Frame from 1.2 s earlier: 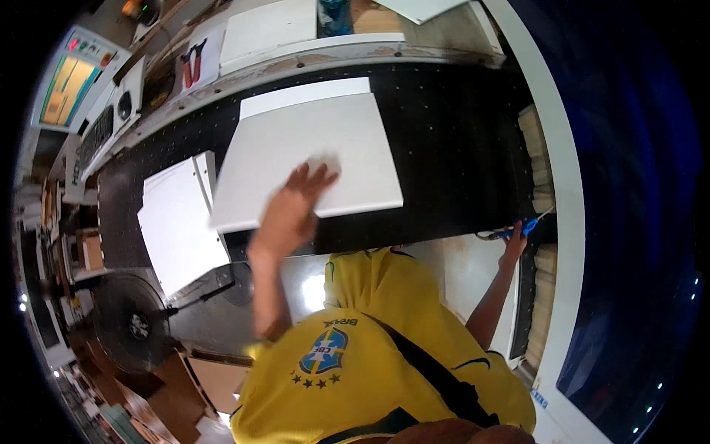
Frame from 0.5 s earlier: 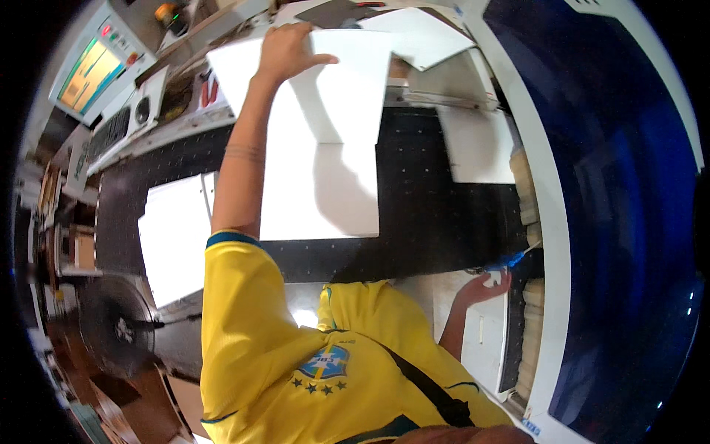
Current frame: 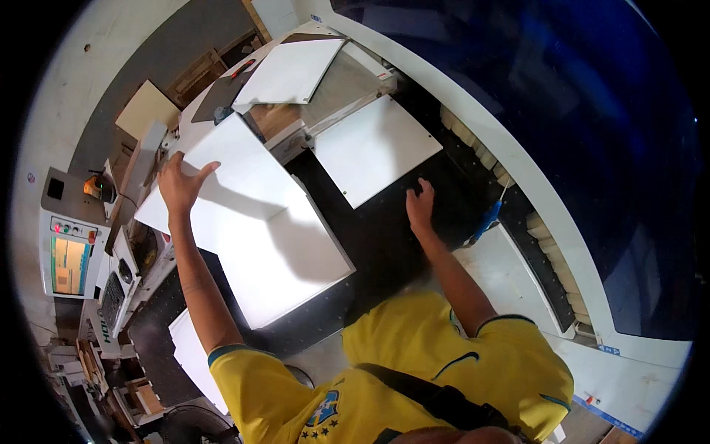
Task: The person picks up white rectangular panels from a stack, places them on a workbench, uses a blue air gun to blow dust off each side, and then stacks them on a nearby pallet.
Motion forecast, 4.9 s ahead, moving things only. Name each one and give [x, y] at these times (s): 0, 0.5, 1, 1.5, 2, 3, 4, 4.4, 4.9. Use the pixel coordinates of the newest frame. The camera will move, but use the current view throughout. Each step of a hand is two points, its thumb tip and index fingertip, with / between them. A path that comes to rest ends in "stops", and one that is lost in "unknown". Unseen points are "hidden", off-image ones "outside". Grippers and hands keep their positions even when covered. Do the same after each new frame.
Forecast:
plain white rectangular panel: [224, 180] [224, 194] [217, 196] [220, 209] [156, 206] [389, 208] [401, 143] [395, 131] [391, 130]
white panel with drilled holes: [375, 149] [373, 147] [371, 137] [393, 191] [317, 248] [283, 264] stops
left hand: [218, 167]/[185, 159] [211, 181]/[179, 176] [215, 190]/[185, 188] [217, 213]/[194, 226] [131, 256]/[113, 276] [415, 214]/[417, 204] [392, 207]/[380, 185] [385, 191]/[376, 185] [394, 184]/[386, 179]
right hand: [410, 190]/[423, 178] [384, 156]/[393, 168] [382, 141]/[380, 141] [428, 208]/[424, 202] [342, 286]/[328, 277] [471, 215]/[439, 204] [416, 202]/[432, 178] [416, 182]/[428, 161] [420, 177]/[431, 157]

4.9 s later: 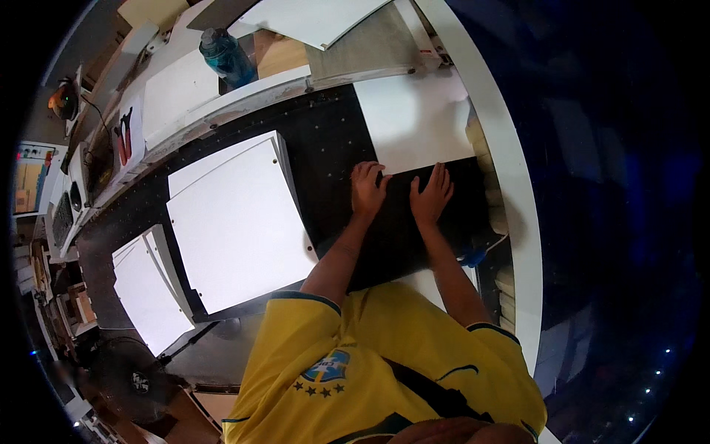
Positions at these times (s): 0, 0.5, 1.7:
right hand: [418, 178]/[440, 163] [426, 166]/[453, 161] [429, 200]/[432, 185]

